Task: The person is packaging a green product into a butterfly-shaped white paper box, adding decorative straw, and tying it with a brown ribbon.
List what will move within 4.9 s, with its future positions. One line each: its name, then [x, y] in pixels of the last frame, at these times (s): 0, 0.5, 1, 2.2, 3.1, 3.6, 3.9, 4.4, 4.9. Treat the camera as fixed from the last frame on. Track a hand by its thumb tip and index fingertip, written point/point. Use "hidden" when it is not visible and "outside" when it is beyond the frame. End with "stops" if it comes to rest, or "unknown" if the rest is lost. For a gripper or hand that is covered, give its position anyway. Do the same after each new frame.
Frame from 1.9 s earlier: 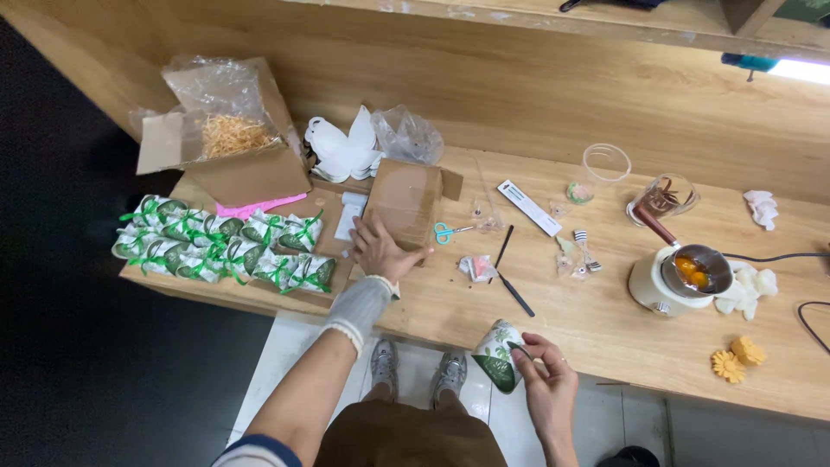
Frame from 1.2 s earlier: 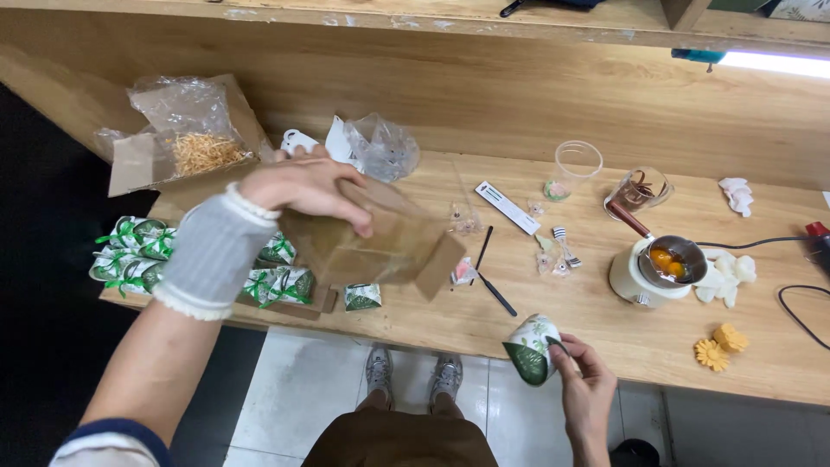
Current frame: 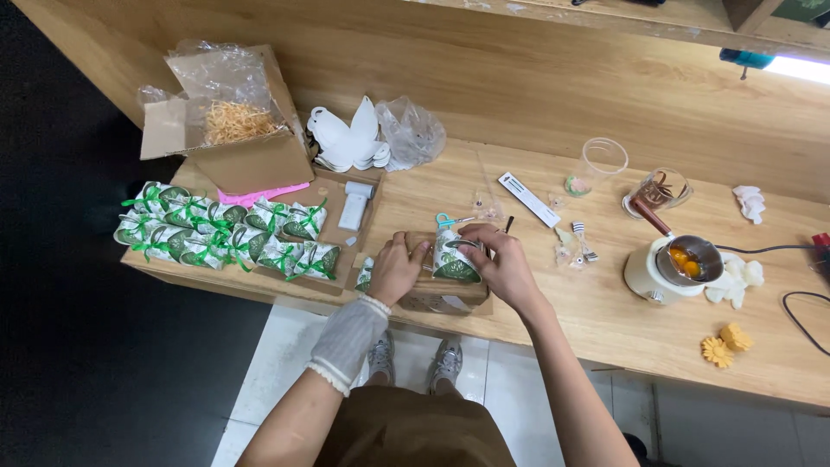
small taped cardboard box: [441, 283] [446, 273] [448, 270] [462, 280] [493, 304] stops
green and white leaf-print gift box: [455, 257] [481, 256] [537, 263] [477, 263] [511, 291] stops
long brown ribbon: hidden hidden hidden hidden hidden hidden [687, 204] [764, 209] [571, 238]
left hand: [426, 243]/[405, 236] [444, 263]/[411, 236] [480, 320]/[473, 267] [449, 303]/[463, 215] [462, 294]/[432, 246] [445, 284]/[428, 249] [444, 282]/[430, 249] [554, 259]/[538, 218] [593, 275]/[591, 296]
right hand: [461, 249]/[461, 240] [495, 242]/[493, 237] [561, 251]/[567, 253] [492, 253]/[494, 249] [718, 248]/[722, 244] [673, 219]/[678, 217] [709, 193]/[709, 194] [818, 190]/[828, 194] [635, 357]/[643, 317]

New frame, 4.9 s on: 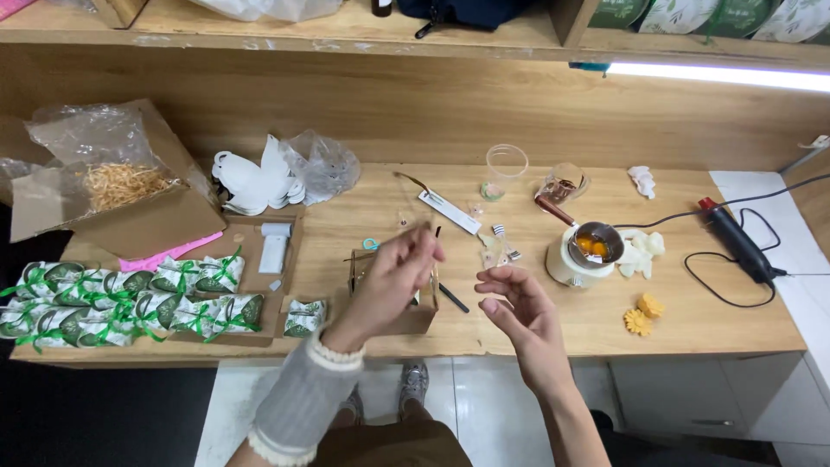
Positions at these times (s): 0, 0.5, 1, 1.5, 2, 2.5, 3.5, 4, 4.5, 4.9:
long brown ribbon: [418, 214] [394, 199] [368, 171] [419, 210] [304, 280] [275, 287] [272, 278] [267, 266] [297, 260] [256, 283]
clear glass cup of ribbons: [560, 185] [560, 185] [560, 185] [560, 185] [541, 225] [570, 200] [323, 229] stops
small turquoise scissors: [372, 244] [372, 244] [372, 244] [372, 244] [372, 244] [372, 244] [372, 244] [395, 265] [397, 152] [310, 170]
left hand: [438, 241]/[445, 260] [324, 108]/[353, 122] [206, 123]/[241, 133] [457, 214]/[455, 185] [310, 245]/[317, 255] [248, 227]/[267, 240] [236, 238]/[259, 242] [234, 224]/[261, 228] [298, 182]/[339, 194] [256, 149]/[276, 149]
right hand: [485, 302]/[490, 269] [459, 229]/[449, 236] [509, 186]/[506, 196] [435, 203]/[428, 198] [540, 237]/[553, 236] [568, 218]/[581, 213] [393, 258]/[395, 249] [411, 267]/[409, 262] [404, 197]/[392, 166] [283, 199]/[278, 195]

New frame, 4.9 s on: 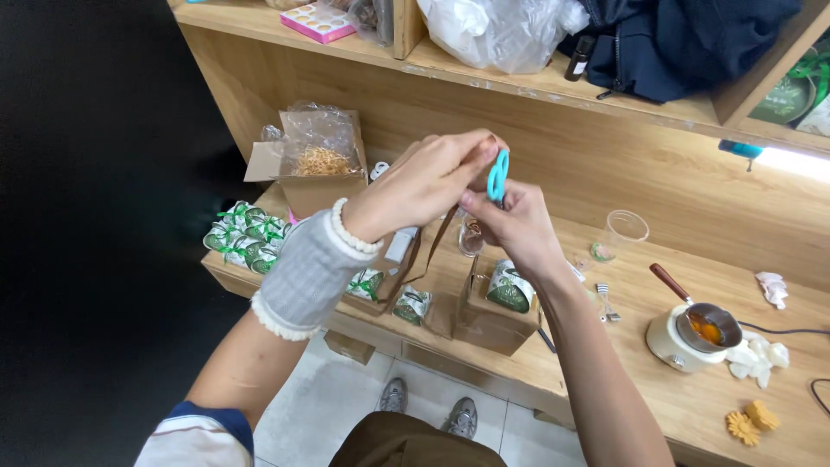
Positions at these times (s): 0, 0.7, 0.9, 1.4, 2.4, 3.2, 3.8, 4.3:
long brown ribbon: [431, 244] [450, 124] [465, 153] [458, 137] [444, 131] [382, 206] [374, 233] [396, 236]
small turquoise scissors: [498, 182] [499, 158] [534, 141] [476, 121] [455, 154] [396, 284] [420, 246] [415, 184]
left hand: [495, 149]/[495, 156] [449, 92]/[444, 103] [433, 145]/[431, 158] [443, 151]/[452, 165] [424, 123]/[439, 138] [370, 47]/[396, 62] [376, 105]/[395, 115] [422, 130]/[442, 102]
right hand: [471, 195]/[464, 192] [502, 163]/[498, 174] [527, 149]/[524, 162] [493, 134]/[491, 148] [469, 161]/[467, 171] [387, 292]/[379, 278] [413, 254]/[406, 255] [454, 192]/[460, 202]

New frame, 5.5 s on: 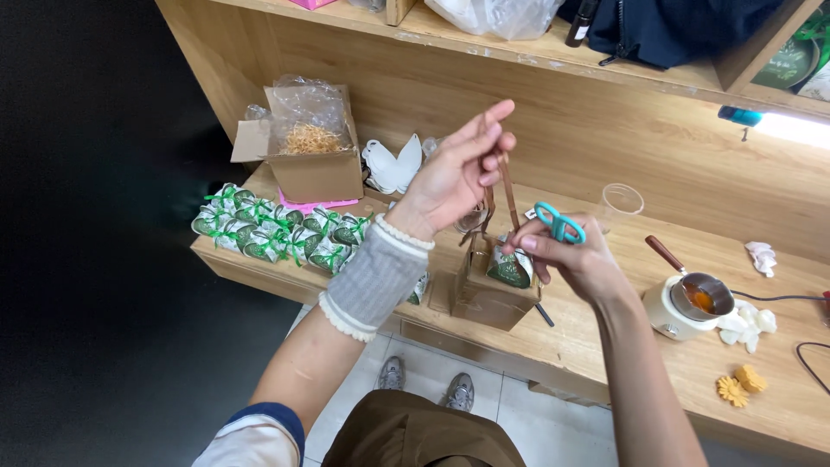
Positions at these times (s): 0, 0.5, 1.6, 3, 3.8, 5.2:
long brown ribbon: [503, 192] [484, 188] [461, 203] [484, 240] [486, 239] [485, 248]
small turquoise scissors: [559, 226] [532, 242] [586, 224] [613, 230] [645, 234] [645, 221]
left hand: [491, 129]/[509, 105] [463, 93]/[490, 66] [367, 144]/[375, 132] [369, 224]/[371, 228] [352, 217]/[351, 231] [351, 256]/[351, 263]
right hand: [525, 244]/[520, 241] [495, 258]/[490, 249] [548, 247]/[546, 248] [593, 254]/[612, 271] [609, 244]/[608, 248] [625, 236]/[606, 233]

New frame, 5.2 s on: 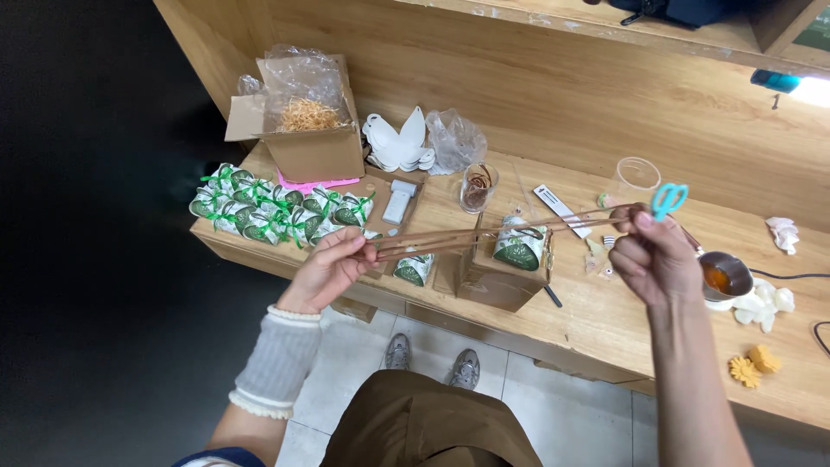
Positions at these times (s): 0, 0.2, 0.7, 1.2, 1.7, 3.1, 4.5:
long brown ribbon: [493, 232] [482, 237] [472, 237] [540, 202] [552, 224] [488, 192] [486, 145]
small turquoise scissors: [667, 204] [643, 215] [631, 238] [701, 244] [575, 179] [603, 295] [569, 316]
left hand: [357, 239]/[356, 246] [345, 236]/[345, 241] [332, 212]/[330, 225] [443, 166]/[437, 166] [535, 204]/[537, 205] [461, 200]/[465, 203] [428, 237]/[429, 227]
right hand: [643, 220]/[623, 216] [618, 227]/[597, 229] [603, 243]/[586, 252] [661, 242]/[648, 260] [547, 195]/[545, 201] [594, 310]/[579, 315] [576, 320]/[577, 334]

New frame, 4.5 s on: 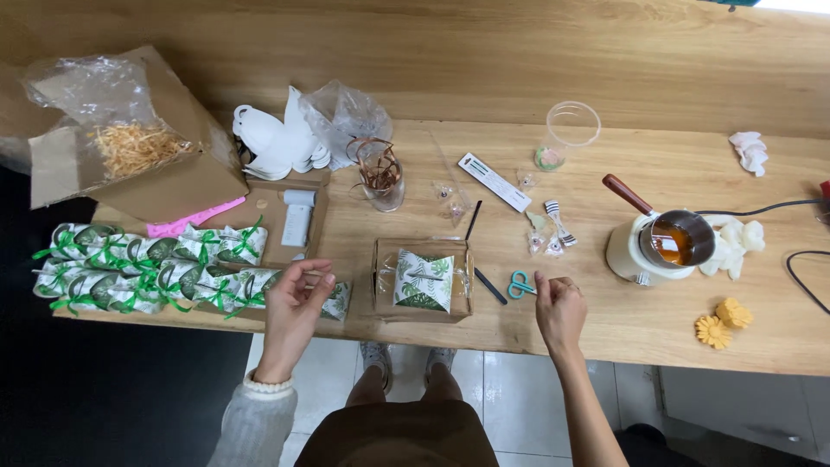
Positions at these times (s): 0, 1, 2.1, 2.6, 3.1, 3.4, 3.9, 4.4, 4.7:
green and white leaf-print gift box: [424, 280] [393, 255] [287, 293] [275, 239] [262, 223] stops
green and white leaf-print gift box: [336, 300] [336, 300] [336, 300] [336, 300] [333, 267] [258, 244] [226, 328] [211, 319] [241, 321]
small turquoise scissors: [524, 285] [467, 286] [467, 286] [467, 286] [467, 286] [467, 286] [467, 286] [467, 286] hidden
left hand: [333, 279]/[330, 264] [329, 307]/[328, 289] [361, 296]/[335, 227] [342, 235]/[311, 207] [331, 281]/[334, 252] [306, 254]/[294, 230] [330, 290]/[319, 222] [337, 267]/[327, 221] [354, 285]/[340, 234]
right hand: [535, 278]/[540, 290] [417, 278]/[430, 218] [392, 286]/[394, 232] [445, 256]/[445, 224] [465, 259]/[463, 241] [444, 252]/[443, 231] [360, 269]/[359, 213] [352, 294]/[341, 256] [362, 295]/[366, 271]

